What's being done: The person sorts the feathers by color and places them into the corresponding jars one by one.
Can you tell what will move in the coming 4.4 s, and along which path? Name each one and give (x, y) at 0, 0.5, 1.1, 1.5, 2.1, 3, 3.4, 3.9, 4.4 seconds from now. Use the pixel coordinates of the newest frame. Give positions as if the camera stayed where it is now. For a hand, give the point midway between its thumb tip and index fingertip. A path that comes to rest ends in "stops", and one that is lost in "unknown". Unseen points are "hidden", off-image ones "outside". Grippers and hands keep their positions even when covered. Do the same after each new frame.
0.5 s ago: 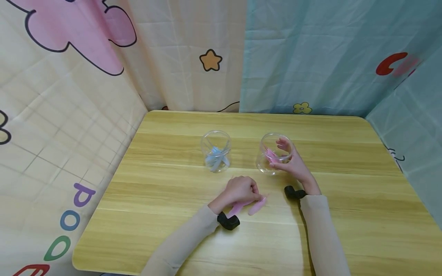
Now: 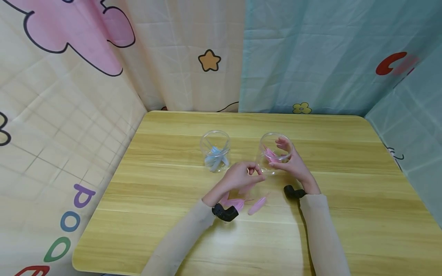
pink feather: (247, 189) (273, 142) hidden hidden hidden hidden hidden hidden hidden
pink feather: (258, 205) (258, 205) (258, 205) (258, 205) (258, 205) (260, 194) (261, 189) (276, 142) (270, 154)
left hand: (263, 178) (274, 127) (264, 137) (270, 171) (267, 196) (266, 195) (274, 179) (277, 128) (270, 132)

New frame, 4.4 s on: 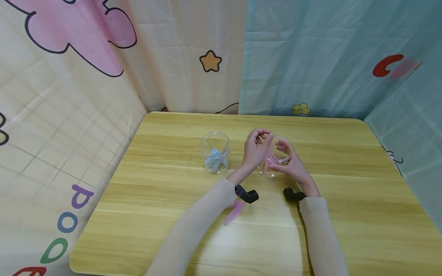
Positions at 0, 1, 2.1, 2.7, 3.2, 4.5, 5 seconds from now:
pink feather: (233, 213) (233, 213) (241, 201) (267, 144) (269, 158) hidden hidden
left hand: (271, 134) (250, 197) (256, 185) (265, 124) (271, 127) (249, 205) (250, 205)

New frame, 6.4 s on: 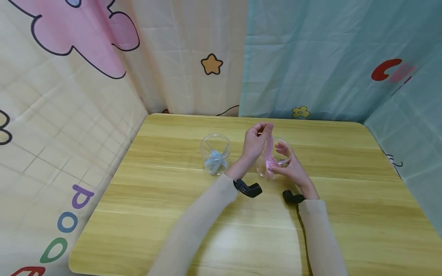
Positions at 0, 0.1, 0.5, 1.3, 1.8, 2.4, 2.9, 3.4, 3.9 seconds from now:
pink feather: (269, 144) (269, 143) (268, 153) hidden hidden hidden hidden hidden hidden
pink feather: hidden hidden hidden hidden hidden hidden hidden (246, 167) (273, 140)
left hand: (272, 126) (271, 124) (267, 130) (240, 177) (230, 187) (236, 189) (237, 188) (253, 157) (275, 126)

